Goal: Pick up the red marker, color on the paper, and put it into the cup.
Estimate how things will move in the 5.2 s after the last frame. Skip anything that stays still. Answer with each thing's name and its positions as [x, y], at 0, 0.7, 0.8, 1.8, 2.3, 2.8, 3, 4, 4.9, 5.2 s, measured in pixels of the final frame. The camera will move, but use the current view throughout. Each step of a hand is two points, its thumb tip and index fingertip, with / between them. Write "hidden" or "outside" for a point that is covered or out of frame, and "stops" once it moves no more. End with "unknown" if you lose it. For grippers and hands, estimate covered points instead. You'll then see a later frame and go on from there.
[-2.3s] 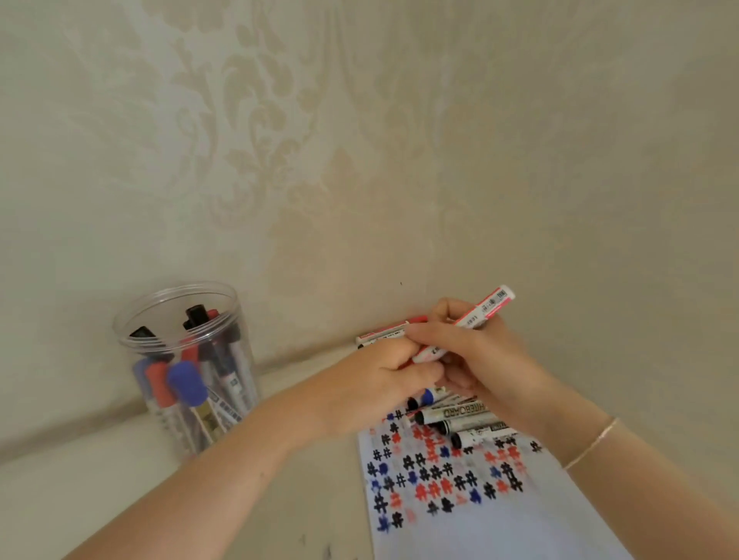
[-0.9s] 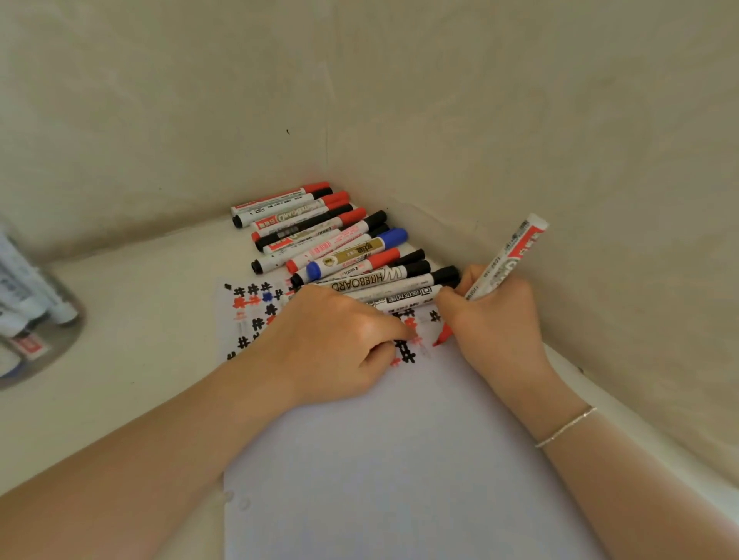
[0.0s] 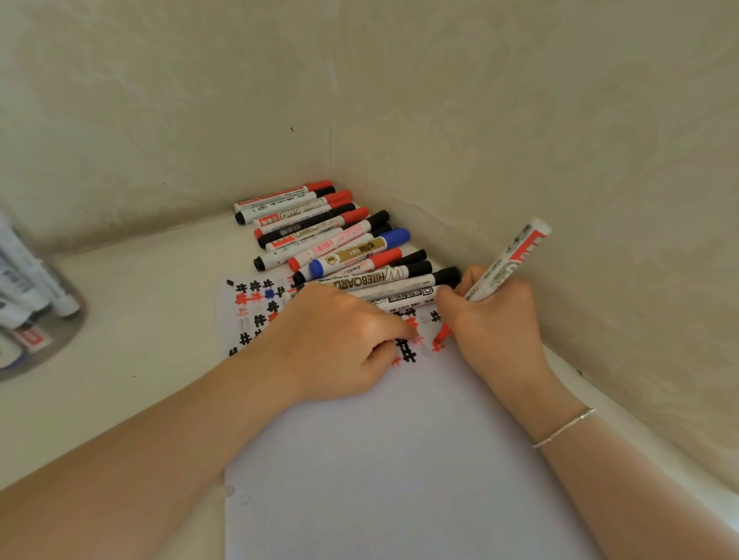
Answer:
red marker with white barrel and red label: [493, 281] [507, 289] [507, 288] [434, 304] [405, 311] outside hidden outside hidden hidden
red marker with white barrel and red end: [300, 218] [300, 218] [300, 218] [300, 218] [300, 218] hidden hidden hidden [370, 186] [471, 222]
left hand: [391, 333]/[419, 347] [412, 310]/[423, 245] [414, 312]/[423, 244] [415, 314]/[412, 318] [391, 272]/[395, 302] outside unknown
right hand: [446, 289]/[465, 307] [479, 259]/[494, 282] [476, 262]/[493, 288] [464, 253]/[458, 297] [426, 260]/[435, 306] [220, 17]/[216, 109] [201, 169]/[187, 160] [231, 219]/[223, 221] [255, 159]/[305, 165] [376, 231]/[404, 244]

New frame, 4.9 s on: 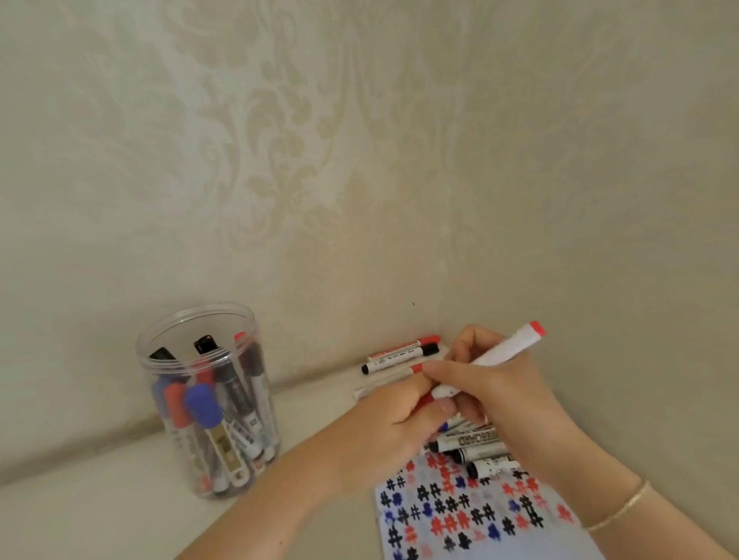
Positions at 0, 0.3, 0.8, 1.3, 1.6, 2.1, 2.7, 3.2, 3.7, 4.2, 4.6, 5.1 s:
red marker with white barrel and red end: [485, 361] [585, 408] [664, 444] [645, 446] [590, 416] [562, 397] [635, 460] [625, 464] [623, 462] [627, 463] [654, 480] [607, 470]
left hand: [458, 394]/[479, 402] [571, 450]/[589, 492] [652, 518]/[613, 548] [639, 539]/outside [572, 447]/[575, 467] [553, 430]/[568, 429] outside/[577, 487] outside/[546, 505] outside/[548, 504] outside/[550, 505] [580, 533]/[543, 457] [534, 472]/[529, 412]
right hand: [425, 366]/[457, 371] [518, 432]/[538, 441] [587, 445]/[590, 469] [559, 427]/[539, 425] [527, 418]/[542, 433] [509, 382]/[536, 416] [570, 446]/[584, 466] [577, 460]/[604, 484] [582, 459]/[614, 480] [578, 456]/[605, 484] [569, 434]/[589, 455] [590, 444]/[600, 465]

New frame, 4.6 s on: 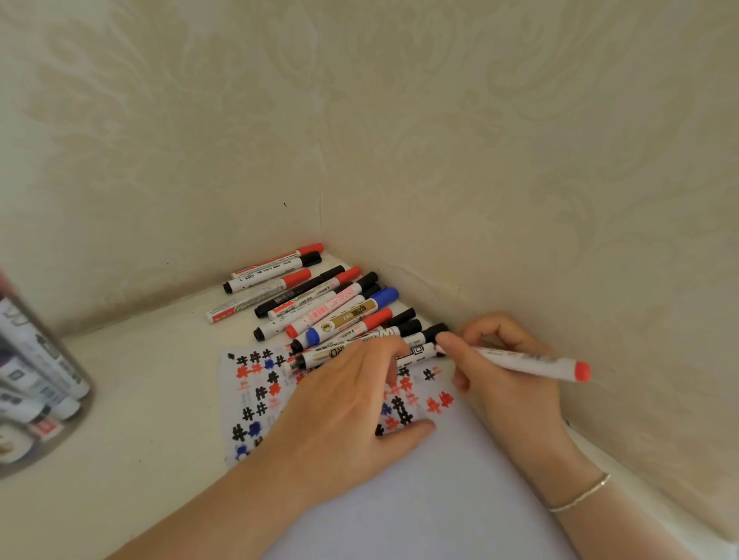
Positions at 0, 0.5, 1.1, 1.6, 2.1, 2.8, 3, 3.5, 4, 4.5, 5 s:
red marker with white barrel and red end: [514, 361] [474, 358] [433, 358] [413, 354] [412, 361] [276, 187] outside outside outside hidden hidden
red marker with silvery white barrel: [259, 296] [259, 296] [259, 296] [259, 296] [259, 296] [259, 296] [259, 296] [262, 280] [76, 202] [249, 201] [377, 225]
left hand: [442, 426]/[414, 356] [405, 373]/[403, 312] [400, 376]/[415, 337] [395, 341]/[404, 353] [398, 345]/[407, 358] [259, 137]/[226, 122] outside outside outside [228, 255]/[245, 260] [352, 259]/[357, 300]
right hand: [440, 329]/[458, 347] [459, 337]/[465, 356] [454, 338]/[417, 352] [421, 325]/[420, 365] [416, 331]/[418, 380] [318, 181]/[316, 257] [156, 164]/[157, 208] [243, 342]/[226, 320] [36, 138]/[73, 149] [208, 192]/[236, 197] [293, 235]/[310, 259]

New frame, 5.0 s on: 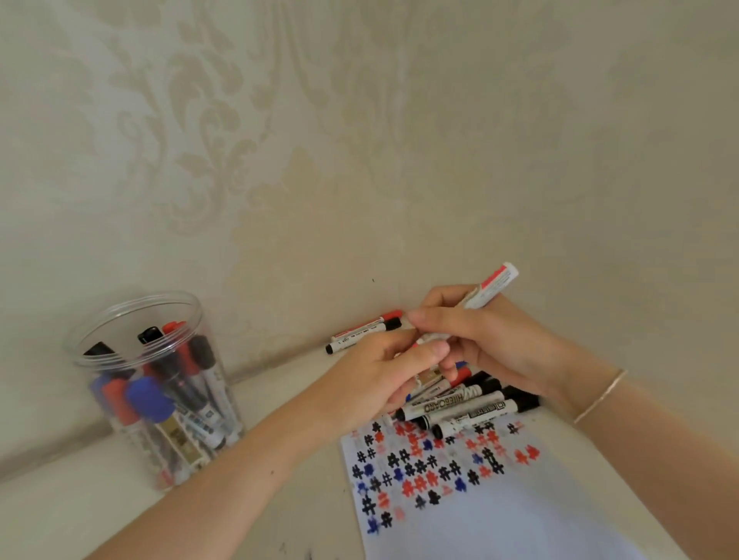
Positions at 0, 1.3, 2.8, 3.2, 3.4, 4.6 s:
red marker with silvery white barrel: [464, 309] [500, 385] [493, 393] [481, 387] [473, 391] [259, 259]
left hand: [448, 335]/[452, 364] [455, 507]/[454, 417] [451, 516]/[457, 423] [410, 427]/[410, 432] [409, 426]/[411, 429] [239, 219]/[208, 227]
right hand: [408, 319]/[418, 335] [465, 398]/[479, 408] [463, 405]/[479, 413] [457, 362]/[439, 383] [447, 369]/[446, 385] [303, 238]/[304, 269]

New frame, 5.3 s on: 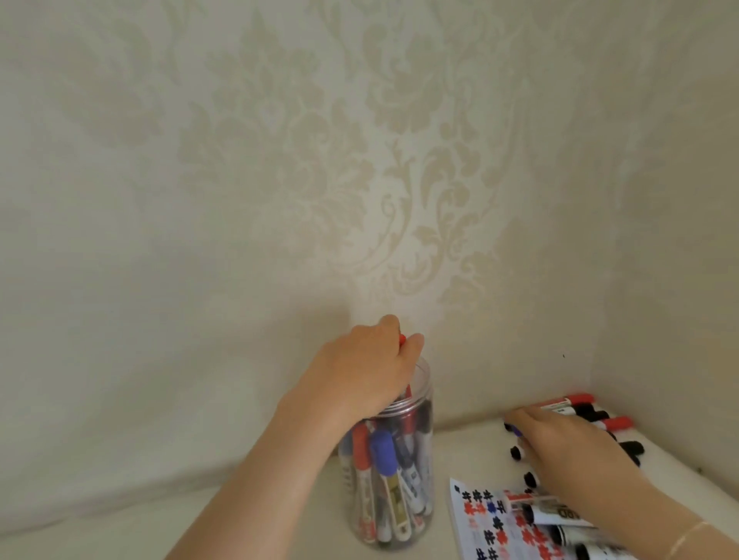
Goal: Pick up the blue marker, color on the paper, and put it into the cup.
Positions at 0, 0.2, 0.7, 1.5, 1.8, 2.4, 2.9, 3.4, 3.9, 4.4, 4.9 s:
blue marker with gold label: [520, 432] [506, 422] [563, 432] [664, 428] [651, 517] outside outside outside outside outside outside
left hand: [421, 330]/[395, 353] [425, 352]/[408, 391] [613, 471]/[559, 445] [593, 532]/[559, 492] outside outside outside outside [463, 559]/[488, 522] outside/[503, 516] [494, 555]/outside
right hand: [526, 431]/[500, 415] [489, 395]/[490, 379] [566, 367]/[578, 372] [608, 404]/[664, 440] [553, 521]/[570, 521] outside outside outside [573, 533]/[555, 530] [533, 539]/[538, 554] [548, 536]/[529, 556]

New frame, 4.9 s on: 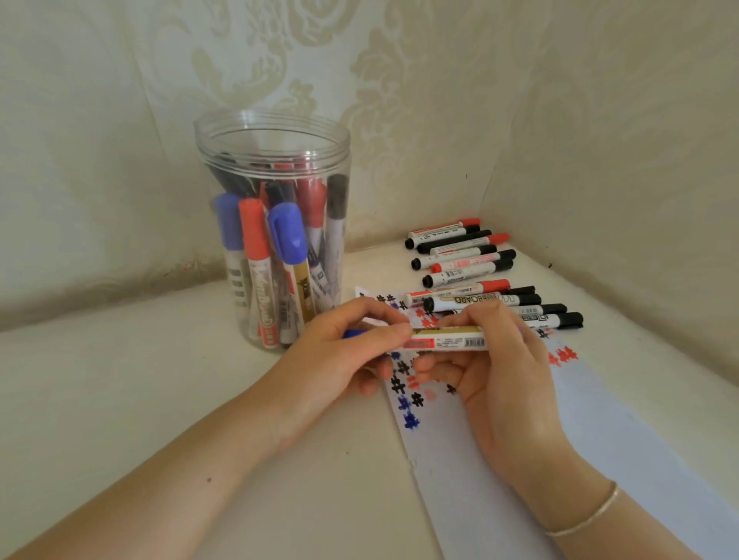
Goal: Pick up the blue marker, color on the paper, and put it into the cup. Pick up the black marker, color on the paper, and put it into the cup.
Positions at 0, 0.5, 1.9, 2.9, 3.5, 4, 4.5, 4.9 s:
blue marker with gold label: [445, 338] [460, 323] [320, 173] [293, 189] stops
black marker with white barrel: [466, 272] [466, 272] [399, 147] [519, 189] [540, 291] [497, 334] stops
left hand: [410, 330]/[416, 334] [422, 329]/[415, 327] [324, 186]/[295, 191] [499, 205]/[498, 221] [413, 332]/[414, 330] [406, 335]/[396, 337] stops
right hand: [460, 307]/[443, 324] [475, 289]/[466, 319] [401, 113]/[410, 108] [463, 169]/[514, 200] [494, 269]/[486, 273] [442, 354]/[459, 370] [437, 358]/[454, 373] [435, 349]/[457, 369]

